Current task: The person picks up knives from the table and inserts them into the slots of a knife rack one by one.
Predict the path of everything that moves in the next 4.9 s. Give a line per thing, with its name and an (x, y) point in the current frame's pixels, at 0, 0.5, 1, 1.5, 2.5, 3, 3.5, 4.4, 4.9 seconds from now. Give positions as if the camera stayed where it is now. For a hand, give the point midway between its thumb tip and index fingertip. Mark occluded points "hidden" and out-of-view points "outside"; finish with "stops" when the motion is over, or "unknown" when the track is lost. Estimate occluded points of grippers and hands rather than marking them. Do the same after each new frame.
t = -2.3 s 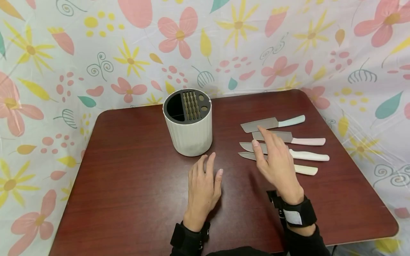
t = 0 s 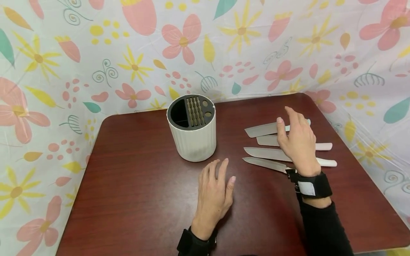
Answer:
knife with light blue handle: (274, 128) (274, 128) (274, 128) (274, 128) (281, 128) (281, 129) (280, 129) (282, 125) (282, 123)
left hand: (237, 168) (241, 168) (244, 169) (248, 170) (260, 179) (266, 184) (269, 187) (266, 186) (266, 185)
right hand: (288, 113) (296, 110) (298, 112) (296, 114) (310, 121) (314, 118) (315, 123) (314, 109) (315, 107)

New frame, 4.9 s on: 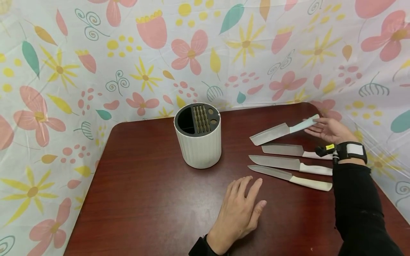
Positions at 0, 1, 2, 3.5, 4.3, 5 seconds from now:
knife with light blue handle: (285, 129) (283, 125) (275, 120) (263, 114) (258, 126) (252, 139)
left hand: (270, 191) (267, 189) (262, 185) (252, 165) (255, 160) (257, 152)
right hand: (319, 115) (320, 109) (308, 103) (295, 92) (288, 107) (274, 126)

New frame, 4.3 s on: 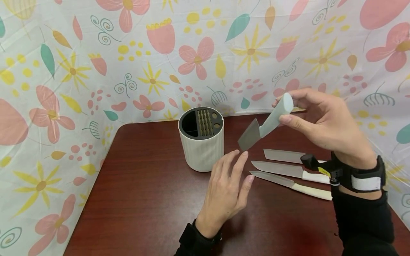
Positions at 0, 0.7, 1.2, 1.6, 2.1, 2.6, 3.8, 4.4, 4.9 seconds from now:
knife with light blue handle: (259, 130) (252, 143) (251, 145) (251, 147) (252, 146) (248, 150) (242, 153) (236, 157) (225, 153)
left hand: (256, 164) (257, 156) (258, 153) (258, 153) (261, 158) (262, 162) (249, 158) (247, 153) (237, 151)
right hand: (289, 113) (275, 131) (267, 139) (264, 147) (256, 154) (253, 156) (246, 156) (253, 131) (236, 115)

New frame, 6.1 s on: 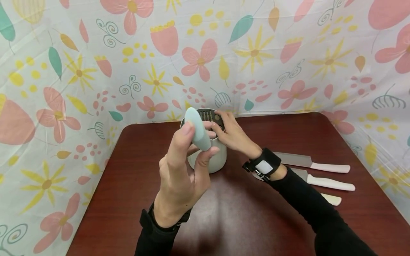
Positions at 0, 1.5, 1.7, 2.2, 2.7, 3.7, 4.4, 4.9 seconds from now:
knife with light blue handle: (204, 142) (192, 117) (193, 116) (194, 111) (193, 110) (193, 108) (195, 106) (197, 106)
left hand: (212, 139) (193, 106) (194, 103) (193, 98) (194, 97) (195, 97) (197, 94) (200, 93)

